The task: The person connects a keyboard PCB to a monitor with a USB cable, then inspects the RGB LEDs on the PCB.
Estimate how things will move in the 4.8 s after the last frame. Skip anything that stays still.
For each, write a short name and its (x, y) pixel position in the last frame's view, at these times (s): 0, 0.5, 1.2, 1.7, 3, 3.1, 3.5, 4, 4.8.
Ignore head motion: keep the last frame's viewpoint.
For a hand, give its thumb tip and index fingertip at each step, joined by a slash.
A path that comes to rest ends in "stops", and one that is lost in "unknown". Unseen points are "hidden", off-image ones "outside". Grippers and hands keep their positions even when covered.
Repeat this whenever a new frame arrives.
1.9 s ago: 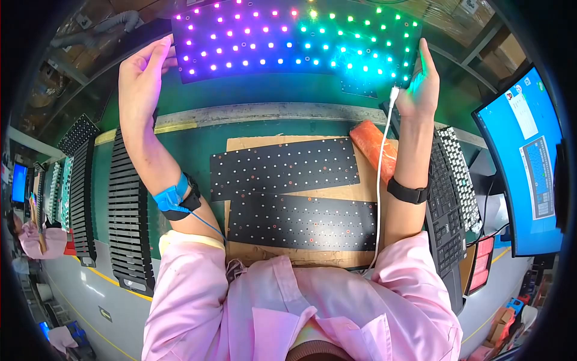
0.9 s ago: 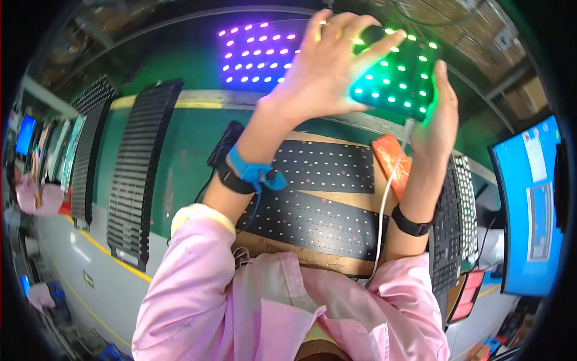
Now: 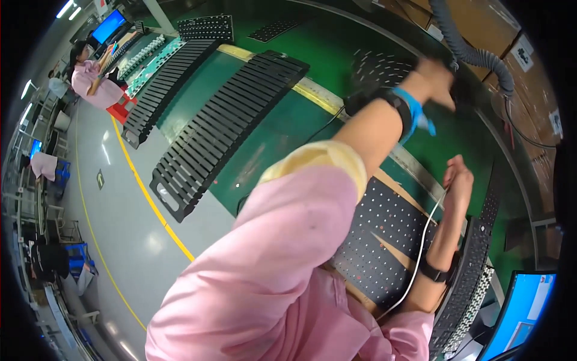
black RGB keyboard PCB: (410, 79) (401, 71) stops
black RGB keyboard PCB: (206, 29) (206, 29) (197, 26) outside (492, 170) (492, 174) (498, 185) (499, 198) (464, 165)
white USB cable: (426, 230) (435, 233) (433, 231) (438, 239) (417, 262) (418, 268) (419, 272) (422, 273) (411, 250)
left hand: (445, 111)/(446, 81) (416, 67)/(408, 31) (233, 20)/(212, 26) outside (455, 126)/(477, 27) (454, 131)/(481, 35) (465, 148)/(493, 55) (456, 151)/(492, 67) (447, 165)/(498, 122)
right hand: (459, 154)/(448, 163) (479, 160)/(463, 168) (473, 161)/(457, 169) (490, 166)/(476, 160) (476, 175)/(460, 175) (472, 177)/(454, 179) (478, 181)/(455, 189) (472, 183)/(450, 200) (489, 162)/(469, 157)

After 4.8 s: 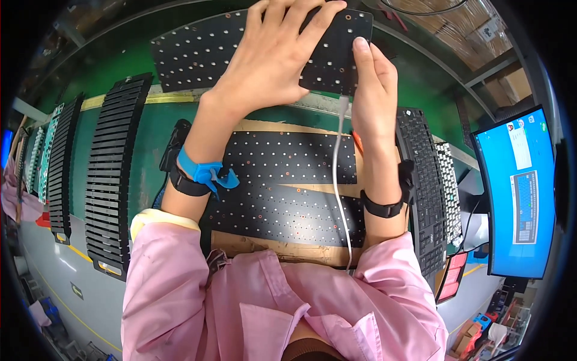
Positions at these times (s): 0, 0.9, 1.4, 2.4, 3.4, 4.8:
black RGB keyboard PCB: (266, 50) (310, 25) (270, 43) outside (148, 45) (148, 45)
black RGB keyboard PCB: (284, 157) (284, 157) (284, 157) (284, 157) (286, 132) (302, 41)
white USB cable: (335, 176) (373, 172) (360, 170) (402, 169) (421, 197) (398, 169)
left hand: (311, 71)/outside (139, 4)/outside (332, 64)/outside outside (324, 145)/(339, 91) (348, 91)/outside
right hand: (359, 38)/(332, 48) (428, 49)/(411, 43) (394, 37)/(370, 38) (431, 59)/(412, 71) (506, 92)/(493, 86) (389, 114)/(367, 134)

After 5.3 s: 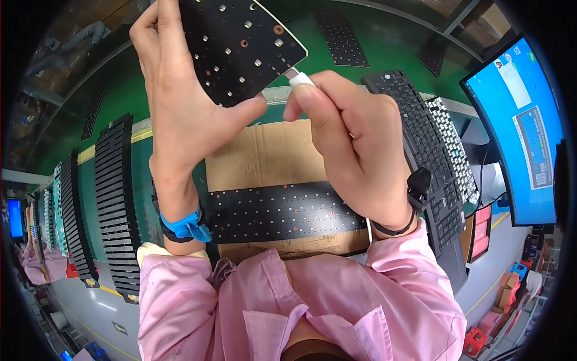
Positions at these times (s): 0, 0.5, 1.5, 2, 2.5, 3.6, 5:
black RGB keyboard PCB: (221, 54) (213, 61) (239, 44) (241, 46) (225, 78) (198, 38) hidden
black RGB keyboard PCB: (287, 212) (287, 212) (287, 212) (287, 212) (287, 212) (287, 212) (308, 152)
white USB cable: (343, 149) (356, 190) (358, 159) (361, 158) (348, 167) (320, 159) (413, 172)
left hand: (253, 77)/outside (291, 76)/outside (67, 72)/(68, 61) (65, 71)/(76, 53) (314, 75)/outside (250, 34)/outside (322, 197)/(329, 110)
right hand: (304, 89)/(302, 116) (301, 77)/(293, 106) (382, 18)/(360, 18) (392, 16)/(371, 15) (356, 21)/(329, 30) (299, 38)/(285, 58) (486, 42)/(456, 25)

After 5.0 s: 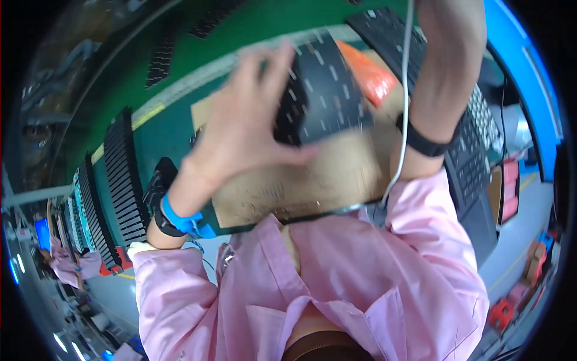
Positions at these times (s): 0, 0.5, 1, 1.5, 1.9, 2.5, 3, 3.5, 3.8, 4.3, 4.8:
black RGB keyboard PCB: (288, 99) (135, 13) (158, 11) (162, 7) (157, 16) (162, 48) outside outside outside outside outside
white USB cable: (406, 99) (277, 41) (280, 39) (285, 38) (283, 55) (285, 119) (369, 93) (393, 97) (387, 86) (375, 92) (382, 98)

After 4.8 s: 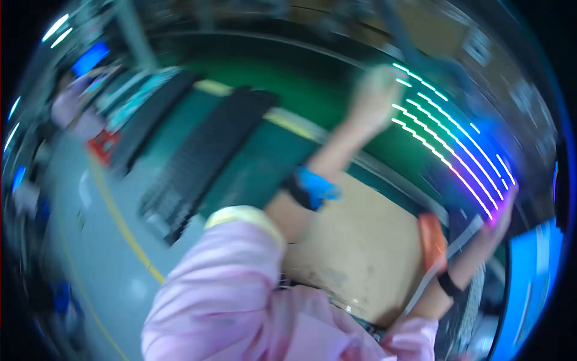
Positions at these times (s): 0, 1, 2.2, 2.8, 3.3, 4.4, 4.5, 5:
black RGB keyboard PCB: (455, 135) (378, 157) (342, 123) (346, 80) (404, 89) (402, 94) (412, 96) (426, 127)
white USB cable: (437, 266) (416, 263) (408, 260) (429, 260) (432, 251) (431, 255) (432, 256) (457, 253)
left hand: (394, 81)/(396, 77) (406, 200)/(436, 147) (391, 153)/(404, 78) (386, 92)/(362, 21) (436, 143)/(413, 35) (435, 100)/(398, 46) (439, 107)/(409, 45) (431, 147)/(438, 78)
right hand: (515, 185)/(502, 169) (462, 151)/(440, 145) (452, 167)/(437, 179) (459, 170)/(448, 179) (463, 170)/(448, 162) (467, 180)/(455, 170) (468, 185)/(453, 178) (474, 179)/(458, 180)

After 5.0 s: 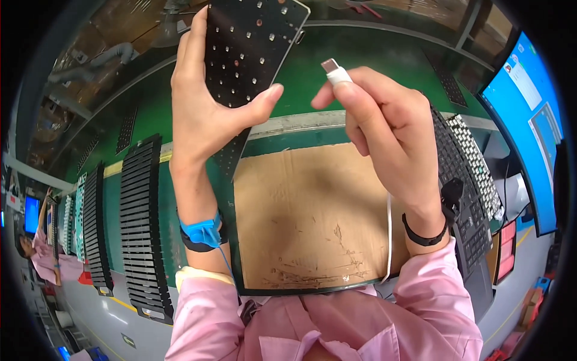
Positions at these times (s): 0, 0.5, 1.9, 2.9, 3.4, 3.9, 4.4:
black RGB keyboard PCB: (243, 72) (258, 70) (213, 88) (213, 87) (207, 95) (185, 79) (100, 159)
white USB cable: (389, 199) (388, 197) (350, 187) (333, 186) (340, 206) (365, 205) (365, 219)
left hand: (268, 88)/(217, 10) (279, 100)/(234, 8) (283, 72)/outside (272, 75)/(271, 23) (262, 78)/(222, 20) (259, 64)/outside (161, 87)/(118, 49)
right hand: (346, 80)/(326, 99) (340, 81)/(330, 104) (327, 100)/(326, 121) (314, 110)/(312, 125) (310, 79)/(303, 101) (313, 59)/(314, 78) (361, 52)/(334, 64)

